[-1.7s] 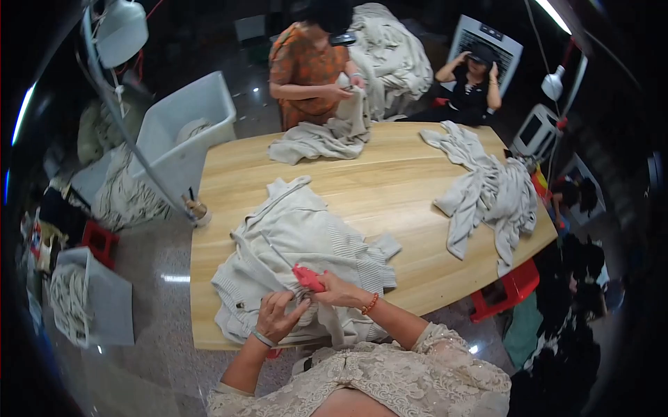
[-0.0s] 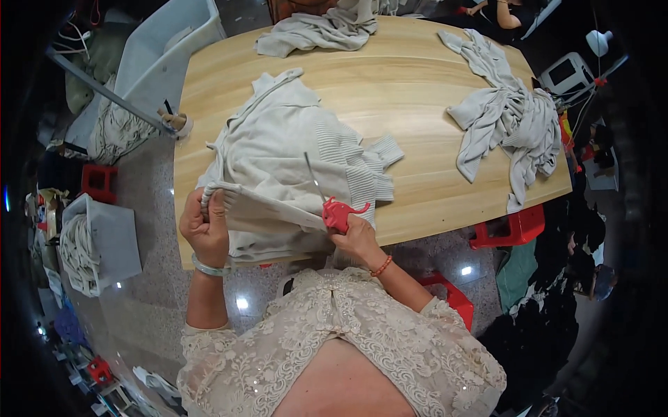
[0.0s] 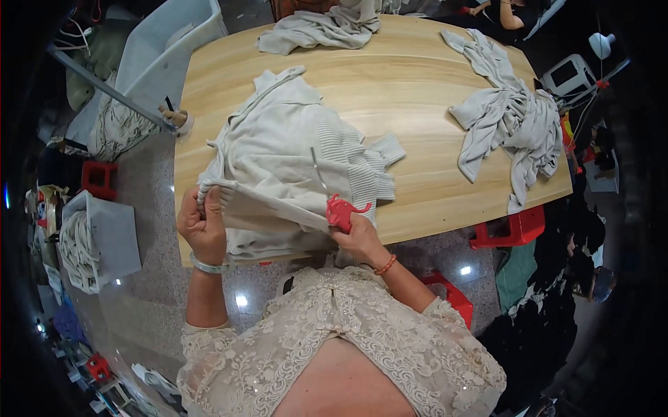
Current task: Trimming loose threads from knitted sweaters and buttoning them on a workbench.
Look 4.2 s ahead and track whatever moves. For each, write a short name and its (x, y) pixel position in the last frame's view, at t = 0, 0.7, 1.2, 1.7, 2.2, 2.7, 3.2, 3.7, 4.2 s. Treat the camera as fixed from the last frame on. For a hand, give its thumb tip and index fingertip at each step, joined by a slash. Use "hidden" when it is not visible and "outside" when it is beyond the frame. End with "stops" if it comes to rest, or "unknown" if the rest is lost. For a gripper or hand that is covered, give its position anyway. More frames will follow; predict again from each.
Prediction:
red air blow gun with metal nozzle: (338, 212) (379, 127) (419, 174) (383, 198) (355, 199) (338, 226) (347, 189) (369, 147) (339, 107)
light grey buttoned knit cardigan: (287, 175) (277, 190) (280, 179) (280, 177) (279, 181) (281, 174) (283, 175) (275, 167) (269, 167)
left hand: (214, 188)/(213, 190) (197, 224)/(197, 226) (343, 202)/(345, 179) (361, 192)/(357, 169) (351, 198)/(350, 172) (279, 207)/(268, 184) (211, 178)/(206, 172) (220, 161)/(213, 159) (258, 243)/(269, 230)
right hand: (334, 230)/(340, 224) (376, 146)/(386, 145) (412, 178)/(421, 173) (383, 208)/(389, 198) (356, 210)/(355, 198) (346, 231)/(350, 224) (349, 194)/(348, 186) (360, 152)/(373, 160) (325, 121)/(340, 124)

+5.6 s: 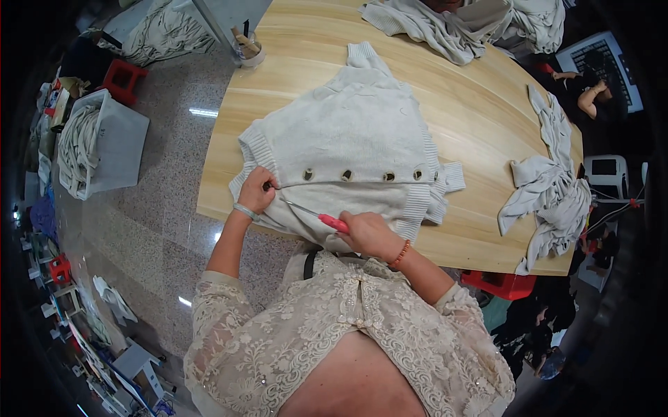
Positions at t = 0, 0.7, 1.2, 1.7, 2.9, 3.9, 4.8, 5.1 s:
red air blow gun with metal nozzle: (333, 223) (359, 220) (387, 222) (409, 235) (437, 243) (440, 235) (439, 233) (446, 239)
light grey buttoned knit cardigan: (339, 156) (362, 157) (375, 170) (400, 177) (391, 163) (435, 167) stops
left hand: (274, 189)/(272, 185) (312, 175)/(309, 171) (340, 177)/(341, 170) (374, 177)/(380, 164) (418, 174)/(421, 169) (422, 79)/(403, 56) (505, 92)/(503, 41) (467, 154)/(483, 130)
right hand: (344, 233)/(348, 223) (362, 233)/(371, 225) (386, 236)/(392, 231) (407, 243)/(412, 238) (431, 249)/(437, 249) (439, 244)/(449, 236) (437, 236)/(438, 235) (445, 241)/(445, 240)

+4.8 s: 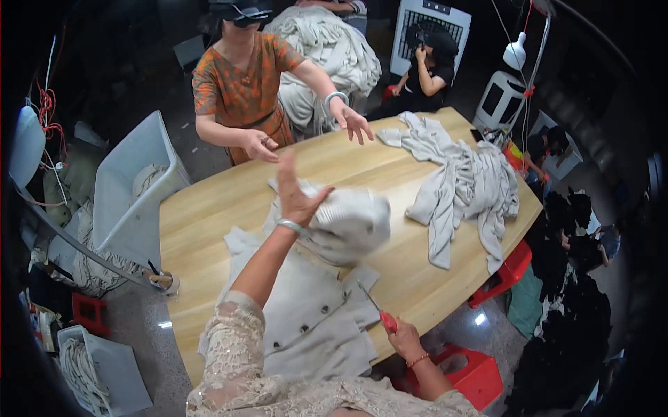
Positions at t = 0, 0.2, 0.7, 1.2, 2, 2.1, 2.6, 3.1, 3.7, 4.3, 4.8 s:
red air blow gun with metal nozzle: (388, 321) (398, 319) (422, 346) (436, 263) (447, 275) (448, 275) (449, 280) (459, 274) (493, 255) (280, 340) (313, 323)
light grey buttoned knit cardigan: (342, 222) (342, 222) (350, 239) (487, 246) (499, 323) (499, 326) (467, 315) (440, 297) (375, 296) (284, 318) (292, 309)
left hand: (333, 191)/(296, 156) (359, 250)/(356, 221) (380, 271)/(385, 266) (425, 197)/(423, 187) (445, 269)/(439, 260) (444, 273)/(438, 264) (383, 245)/(383, 236) (371, 216)/(382, 209) (184, 173)/(179, 145) (285, 357)/(278, 346) (297, 345)/(283, 326)
right hand: (387, 325)/(390, 321) (397, 322)/(400, 319) (418, 347)/(421, 348) (417, 276)/(430, 263) (431, 284)/(439, 272) (435, 282)/(437, 277) (437, 301)/(455, 287) (453, 284)/(455, 278) (463, 267)/(465, 248) (284, 360)/(283, 342) (319, 338)/(318, 328)

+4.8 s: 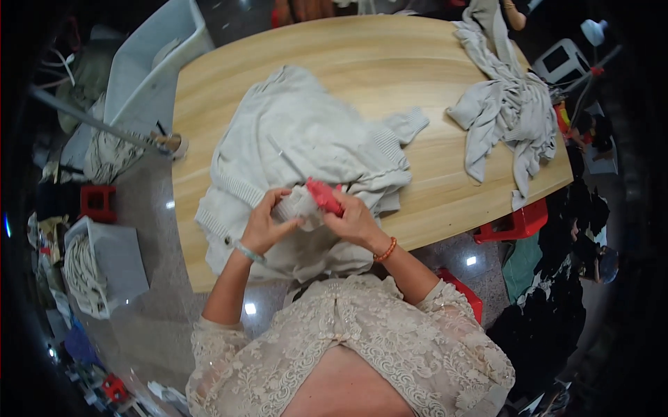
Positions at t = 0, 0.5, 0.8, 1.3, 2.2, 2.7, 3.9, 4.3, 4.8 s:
red air blow gun with metal nozzle: (324, 196) (332, 192) (315, 181) (395, 155) (408, 168) (392, 211) (339, 242) (270, 268) (279, 265)
light grey buttoned knit cardigan: (308, 156) (319, 149) (330, 145) (294, 180) (279, 187) (284, 186) (278, 192) stops
left hand: (300, 219)/(289, 195) (263, 209)/(255, 198) (276, 221)/(267, 210) (157, 254)/(146, 243) (322, 222)/(318, 198) (358, 204)/(355, 179) (273, 240)/(246, 220) (234, 263)/(218, 249) (232, 249)/(223, 233)
right hand: (326, 214)/(327, 203) (325, 216)/(338, 194) (304, 209)/(325, 187) (394, 173)/(396, 158) (406, 176)/(417, 172) (395, 220)/(399, 211) (346, 251)/(347, 238) (282, 273)/(280, 262) (292, 272)/(291, 262)

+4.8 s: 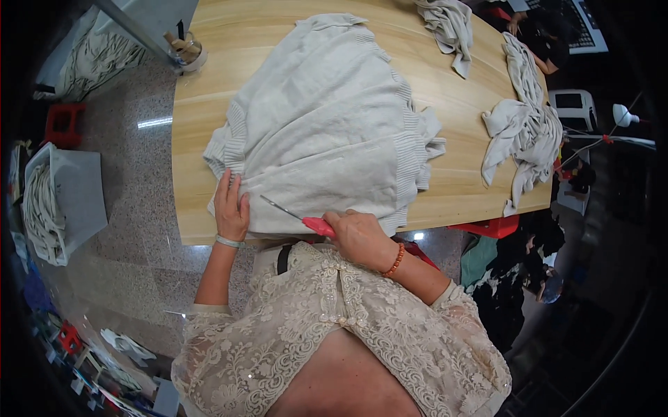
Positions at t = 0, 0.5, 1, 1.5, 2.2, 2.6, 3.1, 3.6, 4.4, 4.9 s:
red air blow gun with metal nozzle: (317, 226) (405, 219) (375, 189) (440, 137) (331, 39) (364, 40) (455, 151) (431, 161) (447, 175) (371, 214)
light grey buttoned knit cardigan: (322, 136) (317, 130) (317, 132) (326, 125) (331, 131) (332, 124) (352, 144) (355, 140) (337, 151) (327, 145)
left hand: (247, 195)/(239, 175) (249, 195)/(239, 171) (242, 92)/(237, 91) (297, 216)/(313, 206) (320, 199)/(327, 191) (322, 181)/(308, 154) (286, 194)/(298, 178) (276, 191)/(285, 171) (268, 201)/(273, 186) (264, 192)/(259, 181)
right hand: (332, 236)/(334, 224) (401, 229)/(408, 219) (380, 196)/(377, 178) (422, 137)/(423, 152) (328, 60)/(337, 55) (367, 57)/(366, 59) (444, 155)/(441, 162) (414, 168)/(423, 165) (450, 183)/(456, 175) (379, 221)/(378, 208)

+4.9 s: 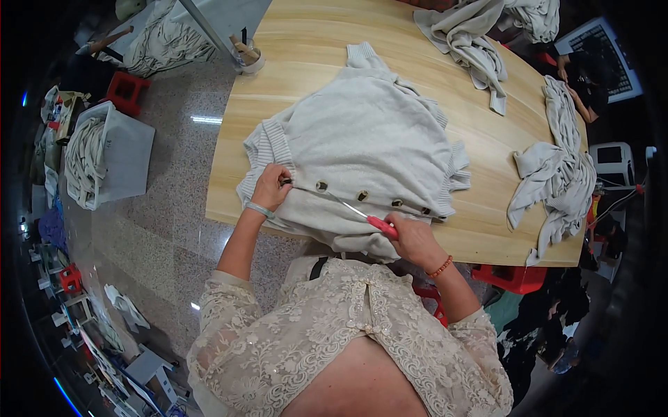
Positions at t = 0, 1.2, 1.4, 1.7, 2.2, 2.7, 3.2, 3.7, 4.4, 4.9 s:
red air blow gun with metal nozzle: (382, 226) (413, 244) (395, 246) (408, 252) (427, 262) (431, 261) (438, 271) (424, 249) (398, 339) (402, 342)
light grey buttoned knit cardigan: (355, 156) (374, 165) (378, 164) (382, 164) (386, 166) (398, 169) (407, 172) (395, 160) (410, 163) (410, 163)
left hand: (290, 186)/(287, 175) (359, 200)/(363, 188) (353, 201)/(356, 193) (350, 198)/(357, 190) (388, 210)/(395, 198) (409, 211)/(417, 203) (421, 216)/(430, 210) (417, 201)/(419, 199) (417, 190)/(419, 190) (411, 186)/(412, 184)
right hand: (389, 234)/(389, 222) (409, 254)/(416, 248) (395, 257)/(403, 251) (404, 262)/(411, 257) (420, 267)/(425, 261) (428, 269)/(433, 265) (432, 277)/(438, 275) (418, 264)/(420, 266) (400, 335)/(394, 335) (401, 341)/(398, 342)

